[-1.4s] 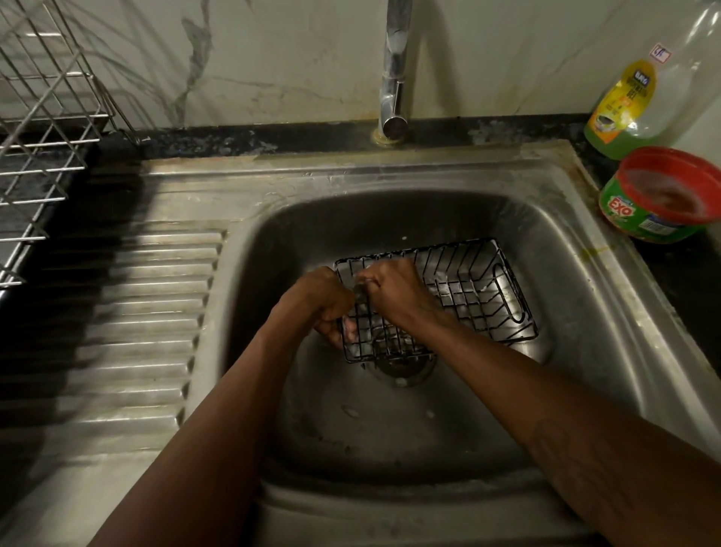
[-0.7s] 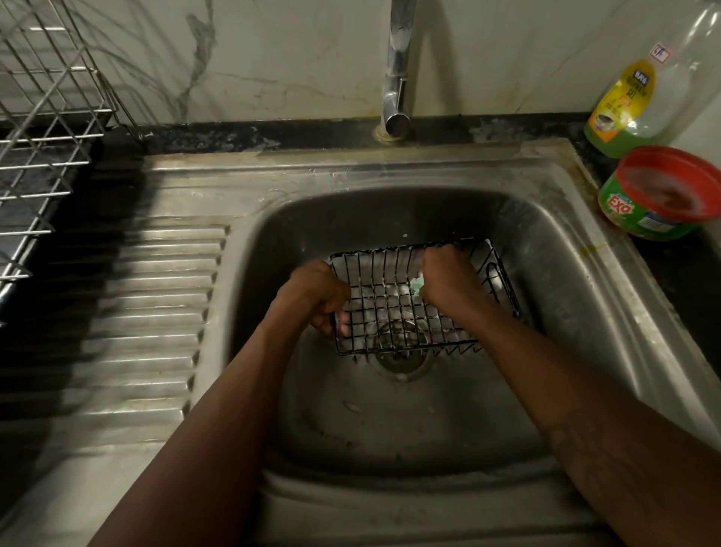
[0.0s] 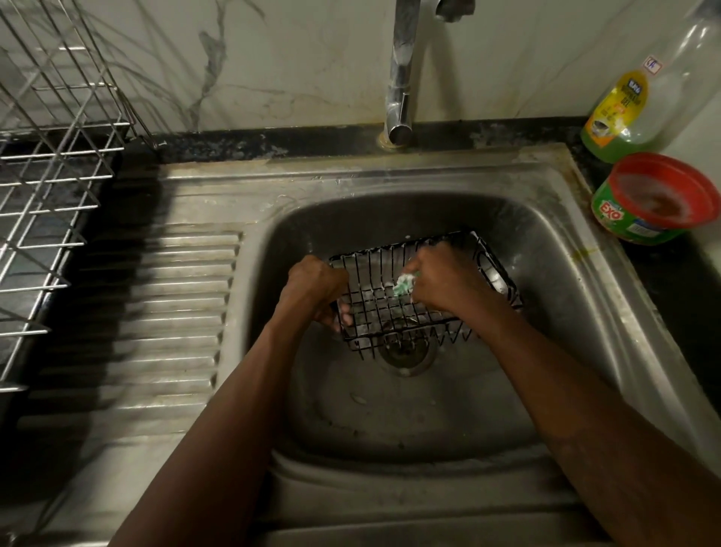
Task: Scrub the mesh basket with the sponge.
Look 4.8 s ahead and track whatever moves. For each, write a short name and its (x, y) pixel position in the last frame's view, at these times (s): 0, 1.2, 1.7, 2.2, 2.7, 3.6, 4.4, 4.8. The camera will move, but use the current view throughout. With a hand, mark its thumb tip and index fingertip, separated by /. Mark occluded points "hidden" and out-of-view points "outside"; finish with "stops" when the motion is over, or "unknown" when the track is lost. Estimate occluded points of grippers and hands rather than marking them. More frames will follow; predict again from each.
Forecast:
black wire mesh basket: (422, 293) (432, 274) (433, 276) (434, 276) (435, 273) (435, 279) (432, 275) (431, 274)
small green soapy sponge: (404, 284) (391, 241) (402, 247) (419, 241) (353, 248) (488, 230) (383, 281) (361, 295)
left hand: (332, 285)/(336, 298) (353, 260)/(357, 266) (349, 257)/(355, 259) (352, 256)/(354, 258) (342, 260)/(346, 268) (351, 254)/(350, 261) (349, 255)/(351, 263) (349, 257)/(347, 267)
right hand: (413, 286)/(404, 271) (392, 264)/(389, 243) (421, 251)/(413, 246) (438, 248)/(429, 238) (368, 262)/(358, 256) (510, 238)/(493, 222) (398, 299)/(367, 282) (385, 314)/(352, 302)

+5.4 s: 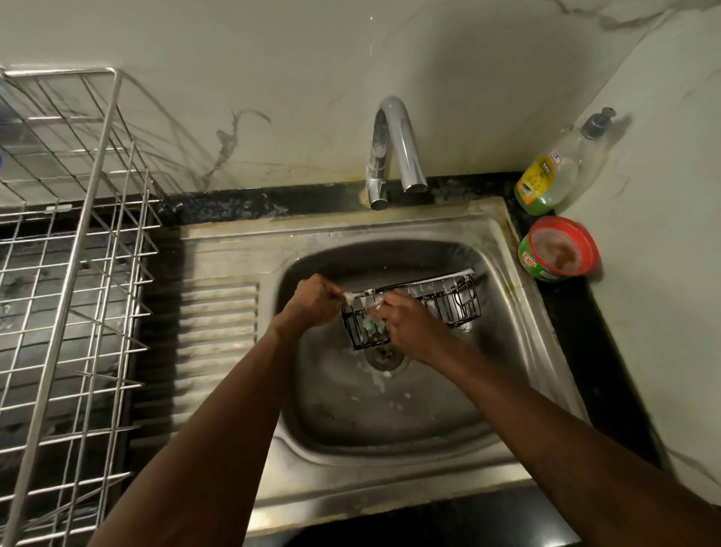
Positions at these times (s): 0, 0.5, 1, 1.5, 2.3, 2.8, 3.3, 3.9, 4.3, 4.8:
black wire mesh basket: (410, 308) (411, 309) (412, 310) (412, 310) (411, 311) (405, 301) (398, 300) stops
small green soapy sponge: (375, 319) (403, 308) (405, 309) (408, 307) (445, 302) (463, 278) (417, 278) (393, 265) (382, 260) (418, 241)
left hand: (342, 298)/(343, 306) (344, 297)/(340, 311) (379, 292)/(374, 303) (381, 292)/(372, 304) (379, 294)/(375, 304) (379, 293)/(381, 296) (400, 261)/(407, 275) (373, 270)/(367, 295) (368, 273)/(371, 289) (365, 276)/(375, 289)
right hand: (395, 317)/(371, 308) (419, 314)/(400, 306) (425, 319)/(406, 305) (422, 328)/(408, 310) (457, 325)/(448, 298) (465, 283)/(469, 280) (428, 281)/(429, 264) (410, 276)/(398, 255) (394, 276)/(387, 254) (433, 259)/(428, 235)

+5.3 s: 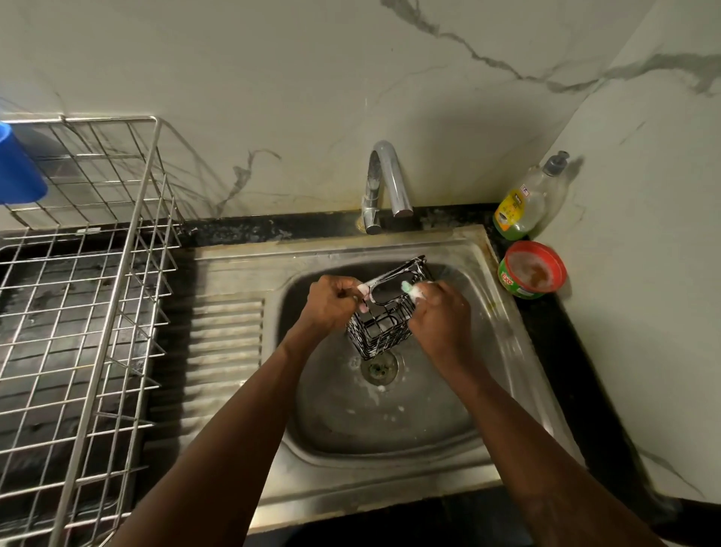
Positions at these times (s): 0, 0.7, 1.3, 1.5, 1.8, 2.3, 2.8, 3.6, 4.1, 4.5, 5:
black wire mesh basket: (388, 310) (391, 308) (393, 308) (395, 316) (404, 316) (398, 329) (398, 335) (401, 331) stops
small green soapy sponge: (411, 291) (422, 291) (418, 290) (428, 268) (434, 259) (383, 273) (377, 303) (386, 319) (379, 327) (381, 341) (390, 340)
left hand: (356, 297)/(370, 301) (358, 299)/(372, 298) (364, 295)/(373, 297) (371, 295)/(377, 297) (362, 303)/(372, 301) (342, 310)/(363, 310) (344, 337)/(348, 340) (339, 334)/(343, 339) stops
right hand: (423, 312)/(417, 293) (436, 305)/(427, 288) (435, 303)/(427, 284) (438, 283)/(439, 265) (444, 273)/(445, 260) (386, 289)/(387, 273) (387, 314)/(386, 300) (395, 345)/(388, 330) (396, 346)/(382, 316) (387, 344)/(379, 334) (394, 343)/(389, 322)

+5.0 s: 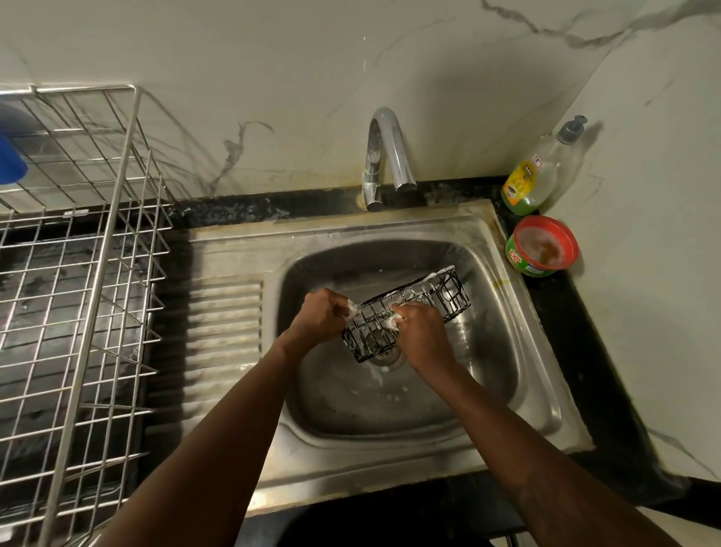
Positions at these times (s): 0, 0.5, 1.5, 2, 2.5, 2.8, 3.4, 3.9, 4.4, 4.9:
black wire mesh basket: (406, 312) (407, 314) (405, 312) (407, 309) (408, 309) (408, 310) (403, 306) (387, 312) (378, 321) (376, 323)
small green soapy sponge: (393, 321) (355, 327) (436, 296) (359, 311) (393, 285) (415, 279) (451, 258) (402, 247) (390, 251) (368, 271)
left hand: (341, 313)/(346, 318) (340, 318)/(349, 320) (340, 315)/(347, 318) (346, 313)/(350, 319) (342, 313)/(351, 317) (347, 311)/(353, 315) (335, 306)/(339, 311) (380, 258)/(393, 266) (355, 268)/(366, 273) (341, 281)/(352, 286)
right hand: (397, 324)/(392, 303) (367, 332)/(357, 329) (448, 309)/(433, 291) (373, 317)/(357, 300) (402, 298)/(387, 287) (428, 290)/(412, 272) (456, 267)/(456, 252) (408, 252)/(408, 234) (395, 257)/(392, 241) (373, 277)/(362, 263)

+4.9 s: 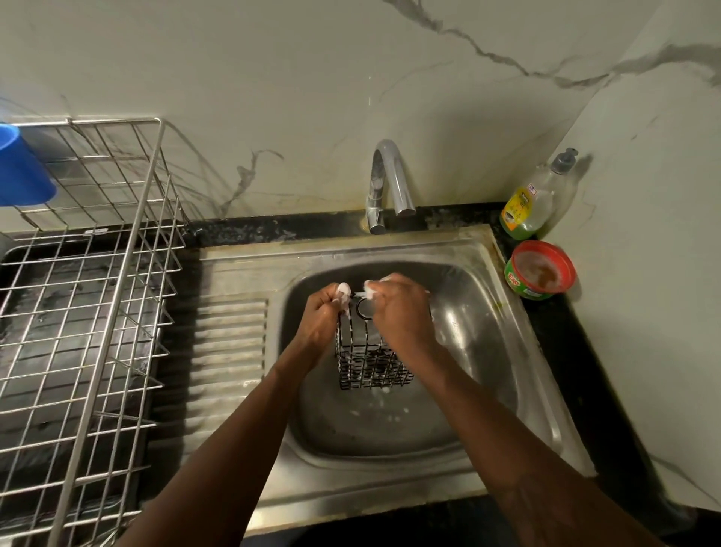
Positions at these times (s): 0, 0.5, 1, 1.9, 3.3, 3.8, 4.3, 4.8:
black wire mesh basket: (377, 342) (381, 342) (384, 340) (387, 337) (401, 347) (398, 355) stops
small green soapy sponge: (370, 291) (378, 302) (402, 286) (392, 319) (359, 319) (435, 308) (386, 331) (380, 336)
left hand: (344, 300)/(355, 305) (369, 287)/(370, 298) (363, 292)/(365, 297) (335, 320)/(344, 335) (348, 349)/(354, 348) (338, 357)/(350, 355) (338, 344)/(336, 345) (340, 352)/(335, 349)
right hand: (375, 297)/(364, 283) (394, 306)/(378, 297) (416, 291)/(410, 276) (394, 319)/(395, 312) (366, 329)/(358, 316) (438, 315)/(435, 305) (399, 343)/(388, 323) (380, 348)/(376, 336)

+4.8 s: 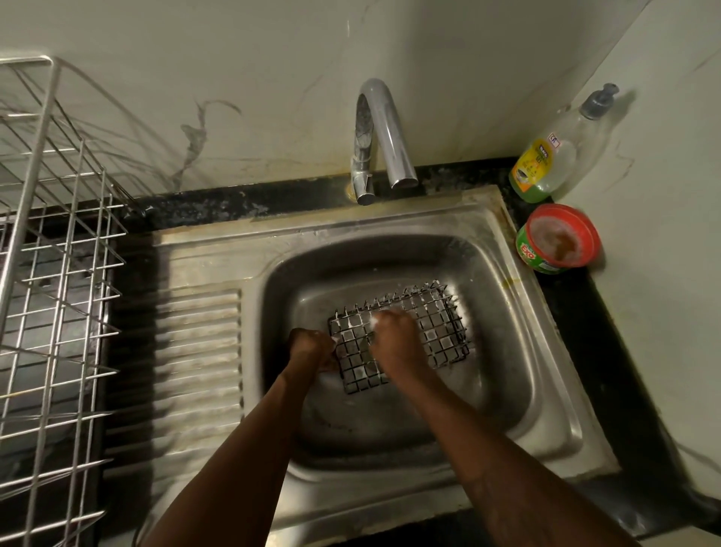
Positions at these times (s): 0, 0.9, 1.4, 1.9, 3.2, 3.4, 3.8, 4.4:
small green soapy sponge: (374, 321) (360, 343) (414, 333) (438, 326) (369, 368) (387, 363) (375, 367) (334, 334)
right hand: (375, 335)/(370, 321) (370, 352)/(361, 340) (412, 349)/(408, 337) (450, 345)/(445, 327) (376, 392)/(367, 374) (400, 375)/(392, 364) (385, 377)/(374, 369) (342, 337)/(336, 337)

